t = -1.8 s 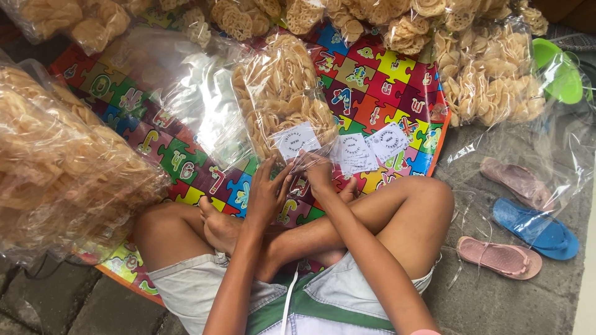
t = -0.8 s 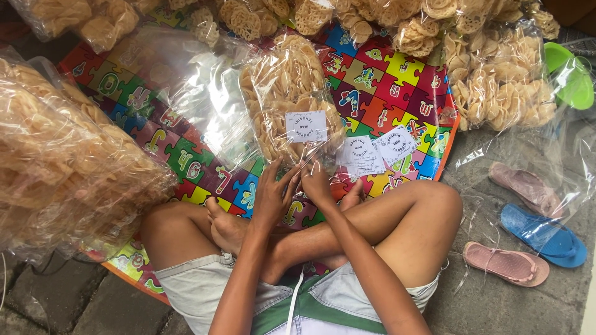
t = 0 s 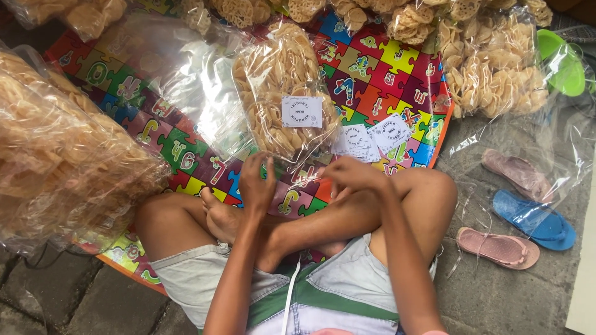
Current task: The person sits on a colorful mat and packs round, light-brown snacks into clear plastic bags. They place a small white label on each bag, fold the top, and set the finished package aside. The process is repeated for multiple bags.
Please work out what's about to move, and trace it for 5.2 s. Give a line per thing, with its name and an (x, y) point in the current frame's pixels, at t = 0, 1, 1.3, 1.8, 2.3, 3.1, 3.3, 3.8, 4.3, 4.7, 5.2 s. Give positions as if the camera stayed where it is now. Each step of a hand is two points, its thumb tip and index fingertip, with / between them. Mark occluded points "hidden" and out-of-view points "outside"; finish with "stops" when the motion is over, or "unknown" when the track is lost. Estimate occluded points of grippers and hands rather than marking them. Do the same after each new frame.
left hand: (271, 160)/(271, 155) (261, 166)/(262, 166) (256, 164)/(260, 167) (261, 160)/(258, 161) (254, 160)/(257, 161) (261, 162)/(259, 163) (260, 162)/(259, 164) (263, 165)/(264, 167) stops
right hand: (322, 172)/(320, 182) (341, 143)/(341, 144) (343, 143)/(342, 145) (344, 144)/(341, 146) (342, 144)/(341, 146) (346, 137)/(344, 138) (344, 137)/(342, 137) (346, 138)/(344, 140) (345, 138)/(343, 143) stops

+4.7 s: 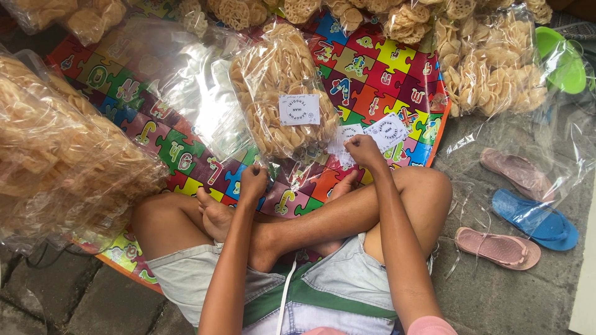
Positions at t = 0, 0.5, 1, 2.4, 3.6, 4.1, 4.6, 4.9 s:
clear plastic bag of round snacks: (283, 95) (283, 95) (283, 93) (291, 149) (285, 155) stops
left hand: (263, 168)/(267, 173) (263, 168)/(267, 172) (254, 159)/(260, 164) (196, 149)/(203, 157) (194, 162)/(201, 156) (201, 146)/(208, 137) (201, 145)/(208, 131) (212, 139)/(218, 116)
right hand: (346, 145)/(345, 149) (344, 144)/(343, 151) (347, 139)/(348, 150) (369, 123)/(350, 100) (355, 133)/(355, 134) (378, 120)/(368, 125) (367, 118)/(361, 120) (364, 126)/(356, 99)

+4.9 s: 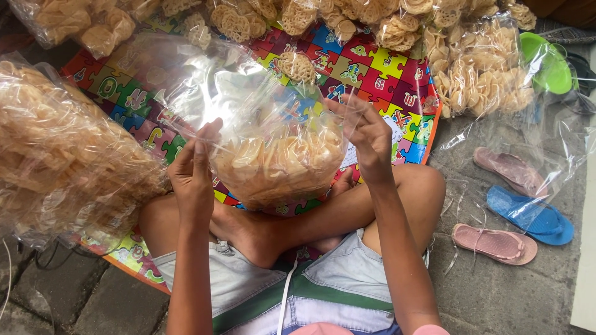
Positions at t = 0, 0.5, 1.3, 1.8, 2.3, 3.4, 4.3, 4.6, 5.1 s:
left hand: (203, 144)/(209, 123) (210, 140)/(222, 126) (200, 139)/(208, 119) (196, 141)/(209, 122) (216, 141)/(232, 118) (203, 145)/(213, 131) (193, 153)/(202, 132) (191, 154)/(203, 135) (192, 155)/(204, 140)
right hand: (346, 128)/(339, 103) (347, 112)/(334, 104) (339, 108)/(326, 99) (346, 110)/(342, 90) (336, 119)/(319, 107) (346, 111)/(330, 116) (341, 113)/(326, 110) (342, 109)/(326, 108) (341, 109)/(323, 103)

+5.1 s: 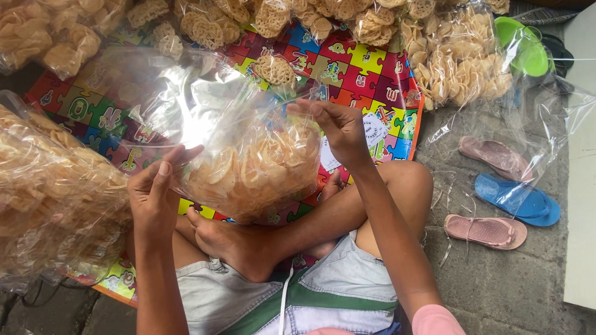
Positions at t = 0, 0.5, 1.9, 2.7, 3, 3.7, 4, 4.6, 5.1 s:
clear plastic bag of round snacks: (251, 163) (251, 162) (255, 162) (270, 160) (269, 162) (274, 160) (272, 157) (262, 160) (259, 155)
left hand: (166, 166)/(178, 149) (160, 164)/(178, 151) (168, 123)/(122, 97) (258, 117)/(235, 117) (234, 124)/(218, 130) (239, 143)/(226, 158) (288, 162)/(259, 116) (319, 110)/(337, 98) (134, 148)/(119, 107)
right hand: (314, 106)/(296, 100) (318, 105)/(298, 103) (328, 98)/(312, 101) (329, 103)/(309, 106) (325, 101)/(306, 104) (329, 105)/(309, 111) (327, 106)/(305, 112) (326, 111)/(322, 129) (332, 107)/(305, 103)

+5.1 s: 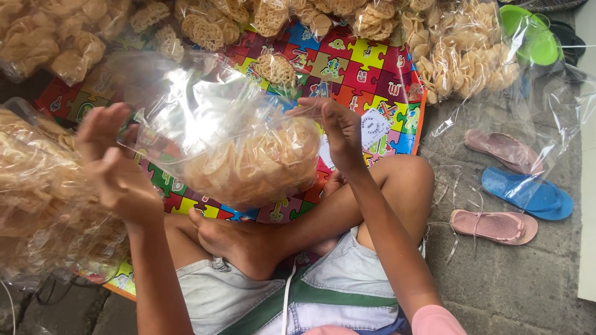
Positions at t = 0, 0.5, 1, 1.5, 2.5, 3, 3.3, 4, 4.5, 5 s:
clear plastic bag of round snacks: (251, 158) (248, 158) (249, 157) (251, 155) (253, 149) (252, 140) (248, 134) (242, 129) (246, 134) (240, 159)
left hand: (121, 155)/(104, 114) (155, 153)/(162, 127) (137, 149)/(164, 124) (155, 127)/(180, 108) (156, 123)/(176, 102) (159, 106)/(187, 99) (156, 105)/(172, 89) (175, 157)/(197, 150) (174, 164)/(185, 160) (117, 122)/(127, 111)
right hand: (325, 106)/(299, 103) (323, 104)/(302, 99) (324, 95)/(303, 91) (325, 83)/(307, 81) (334, 84)/(312, 79) (315, 68)/(303, 72) (315, 67)/(302, 72) (312, 111)/(307, 122) (320, 120)/(308, 121) (310, 76)/(299, 80)

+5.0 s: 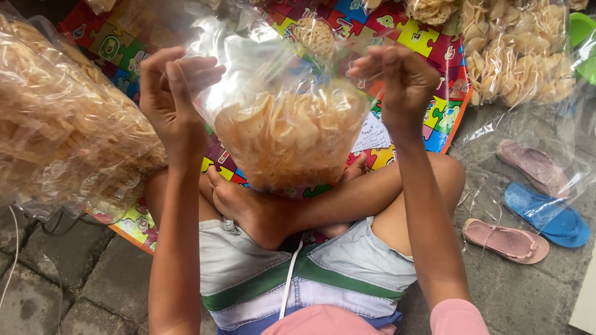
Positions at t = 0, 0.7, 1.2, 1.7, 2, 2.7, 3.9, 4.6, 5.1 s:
clear plastic bag of round snacks: (292, 130) (308, 127) (306, 130) (305, 127) (294, 120) (298, 119) (288, 52) (299, 87) (297, 87)
left hand: (175, 66)/(185, 55) (309, 59)/(289, 50) (341, 67)/(333, 69) (372, 55)/(355, 57) (182, 23)/outside (194, 68)/(212, 52) (200, 26)/(216, 24) (221, 83)/(228, 87) (232, 101)/(239, 108)
right hand: (388, 52)/(369, 54) (394, 50)/(372, 51) (376, 56)/(358, 58) (379, 70)/(361, 82) (387, 65)/(365, 65) (398, 62)/(371, 66) (370, 1)/(358, 14) (377, 66)/(366, 75) (369, 93)/(363, 105)

